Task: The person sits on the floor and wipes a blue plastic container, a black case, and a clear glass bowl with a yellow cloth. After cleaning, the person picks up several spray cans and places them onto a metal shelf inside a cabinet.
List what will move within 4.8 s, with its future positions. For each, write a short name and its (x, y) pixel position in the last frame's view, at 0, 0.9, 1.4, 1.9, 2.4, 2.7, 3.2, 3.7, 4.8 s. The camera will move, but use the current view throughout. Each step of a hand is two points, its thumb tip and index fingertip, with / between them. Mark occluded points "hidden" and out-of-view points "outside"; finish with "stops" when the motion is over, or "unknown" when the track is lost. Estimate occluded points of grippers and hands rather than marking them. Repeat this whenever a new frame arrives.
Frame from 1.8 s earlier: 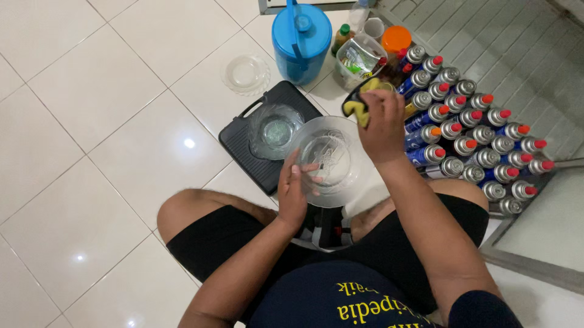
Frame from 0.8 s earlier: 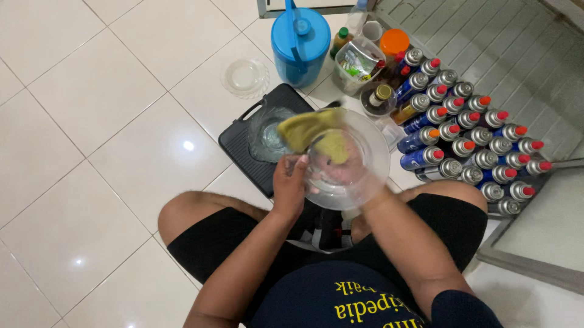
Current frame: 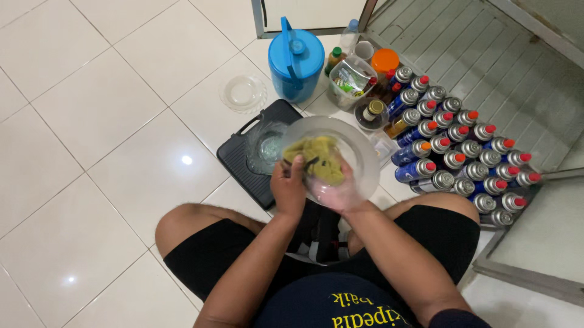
yellow cloth with black trim: (316, 158) (329, 170) (357, 128) (320, 172) (294, 170) (353, 140) (327, 159) (351, 168) (336, 174)
clear glass bowl: (330, 162) (330, 161) (341, 173) (312, 152) (303, 149) (315, 152) (349, 157) (295, 138) (280, 143)
left hand: (300, 158)/(296, 173) (301, 165)/(303, 169) (313, 170)/(313, 159) (282, 165)/(284, 153) (272, 163)/(271, 151) (278, 159)/(283, 149) (320, 158)/(321, 170) (278, 147)/(279, 155) (262, 150)/(260, 158)
right hand: (334, 151)/(315, 147) (343, 170)/(327, 166) (353, 141)/(360, 119) (325, 185)/(321, 171) (303, 191)/(298, 171) (351, 156)/(353, 139) (343, 157)/(326, 154) (356, 164)/(349, 162) (343, 173)/(333, 173)

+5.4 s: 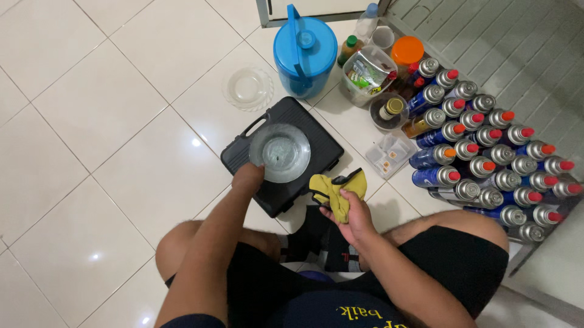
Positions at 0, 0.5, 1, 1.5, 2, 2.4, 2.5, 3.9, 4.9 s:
yellow cloth with black trim: (338, 190) (348, 184) (341, 186) (342, 179) (365, 160) (304, 174) (289, 182) (338, 181) (339, 170)
clear glass bowl with fluted rim: (248, 87) (248, 87) (239, 89) (238, 91) (271, 120) (342, 182) (336, 181) (352, 211) (358, 187)
left hand: (262, 164)/(257, 175) (245, 99)/(242, 109) (239, 100)/(241, 106) (233, 99)/(233, 99) (245, 137)/(241, 137) (299, 203)/(298, 180) (299, 206)/(294, 181) (336, 208)/(334, 214) (334, 185)/(320, 203)
right hand: (344, 190)/(334, 188) (356, 183)/(342, 179) (349, 187)/(337, 183) (347, 180)/(335, 179) (354, 173)/(355, 159) (298, 209)/(299, 168) (292, 224)/(287, 183) (358, 195)/(349, 169) (349, 177)/(333, 160)

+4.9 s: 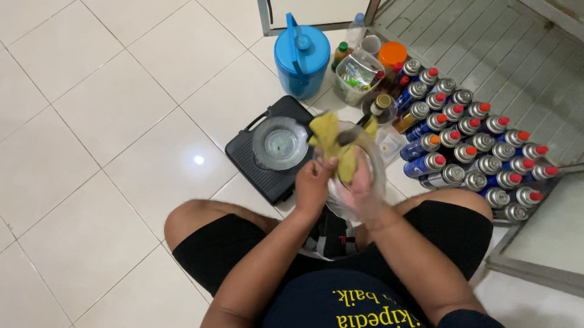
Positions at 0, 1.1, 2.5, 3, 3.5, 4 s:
yellow cloth with black trim: (338, 143) (344, 155) (313, 151) (343, 161) (340, 166) (348, 164)
clear glass bowl with fluted rim: (354, 171) (316, 150) (346, 158) (294, 141) (283, 147) (280, 144)
left hand: (333, 160)/(321, 179) (294, 155)/(289, 152) (304, 158)/(315, 163) (276, 155)/(285, 159) (263, 157)/(270, 163) (265, 156)/(263, 163)
right hand: (347, 147)/(332, 137) (363, 147)/(339, 143) (342, 150)/(320, 150) (356, 155)/(339, 155) (348, 165)/(344, 161) (349, 161)/(345, 160)

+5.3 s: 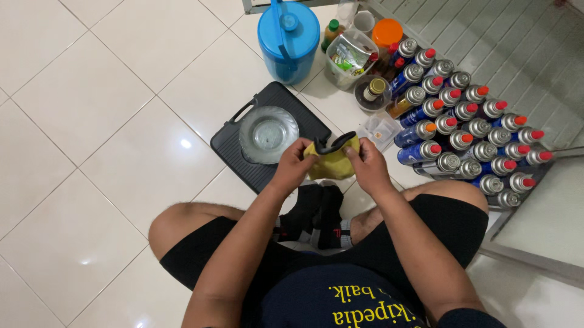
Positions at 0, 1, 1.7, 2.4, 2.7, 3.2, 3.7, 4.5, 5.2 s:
yellow cloth with black trim: (331, 158) (334, 171) (333, 179) (327, 183) (327, 165) (331, 175) (343, 129) (340, 109) (332, 102)
clear glass bowl with fluted rim: (269, 135) (269, 135) (269, 135) (269, 135) (269, 135) (269, 135) (269, 135) (269, 135) (264, 124)
black plastic case: (270, 139) (270, 139) (270, 139) (270, 139) (270, 139) (270, 139) (270, 139) (274, 132) (265, 120)
left hand: (319, 157)/(318, 150) (343, 179)/(341, 161) (328, 157)/(322, 139) (321, 152)/(326, 151) (311, 139)/(317, 140) (334, 159)/(336, 156) (283, 147)/(280, 149) (249, 164)/(244, 187) (243, 159)/(247, 179)
right hand: (347, 150)/(348, 153) (356, 142)/(336, 146) (339, 176)/(336, 172) (336, 183)/(334, 171) (349, 162)/(342, 157) (347, 155)/(348, 144) (356, 124)/(360, 114) (339, 122)/(358, 121) (311, 124)/(326, 117)

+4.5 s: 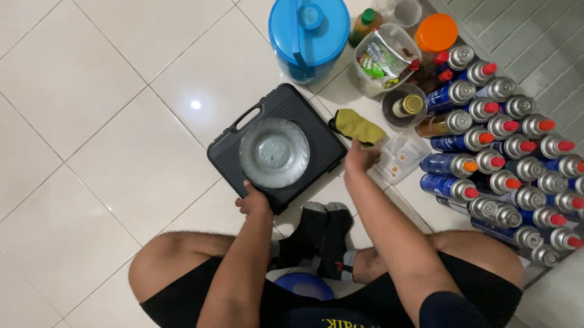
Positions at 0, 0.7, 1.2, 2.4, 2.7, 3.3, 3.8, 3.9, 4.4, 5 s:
clear glass bowl with fluted rim: (274, 152) (265, 142) (242, 117) (232, 110) stops
black plastic case: (276, 149) (268, 139) (248, 116) (238, 112) stops
left hand: (245, 181)/(239, 202) (238, 178)/(241, 197) (226, 159)/(221, 177) (310, 170)/(324, 170) (335, 190)/(343, 193) (388, 155)/(394, 154) (389, 120)/(394, 118) (384, 113)/(390, 111) (378, 114)/(384, 112) (468, 148)/(471, 143)
right hand: (355, 139)/(376, 140) (320, 143)/(339, 135) (302, 126)/(319, 113) (328, 163)/(325, 160) (355, 207)/(348, 201) (404, 155)/(396, 155) (404, 116)/(392, 115) (398, 113)/(387, 110) (391, 113)/(380, 111) (483, 148)/(473, 143)

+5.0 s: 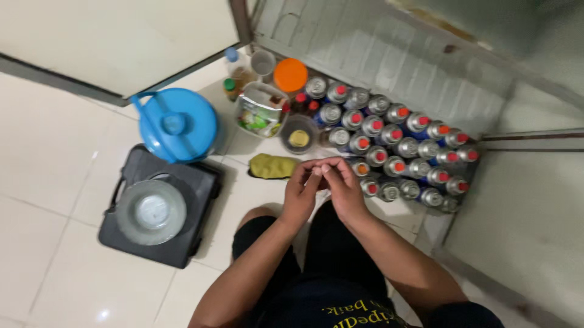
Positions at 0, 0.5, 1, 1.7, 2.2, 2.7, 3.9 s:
spray can with red cap: (369, 187) (369, 187) (369, 187) (391, 193) (388, 190) (391, 195) (485, 96)
spray can without cap: (388, 191) (388, 191) (388, 191) (410, 198) (409, 198) (410, 202) (515, 103)
left hand: (317, 172)/(321, 165) (353, 158)/(363, 146) (372, 205)/(377, 192) (395, 215)/(398, 187) (393, 205)/(400, 187) (395, 211)/(403, 193) (494, 113)/(515, 83)
right hand: (326, 168)/(320, 166) (374, 160)/(369, 152) (382, 202)/(383, 195) (407, 209)/(431, 191) (407, 209)/(424, 192) (406, 214)/(426, 198) (504, 111)/(553, 94)

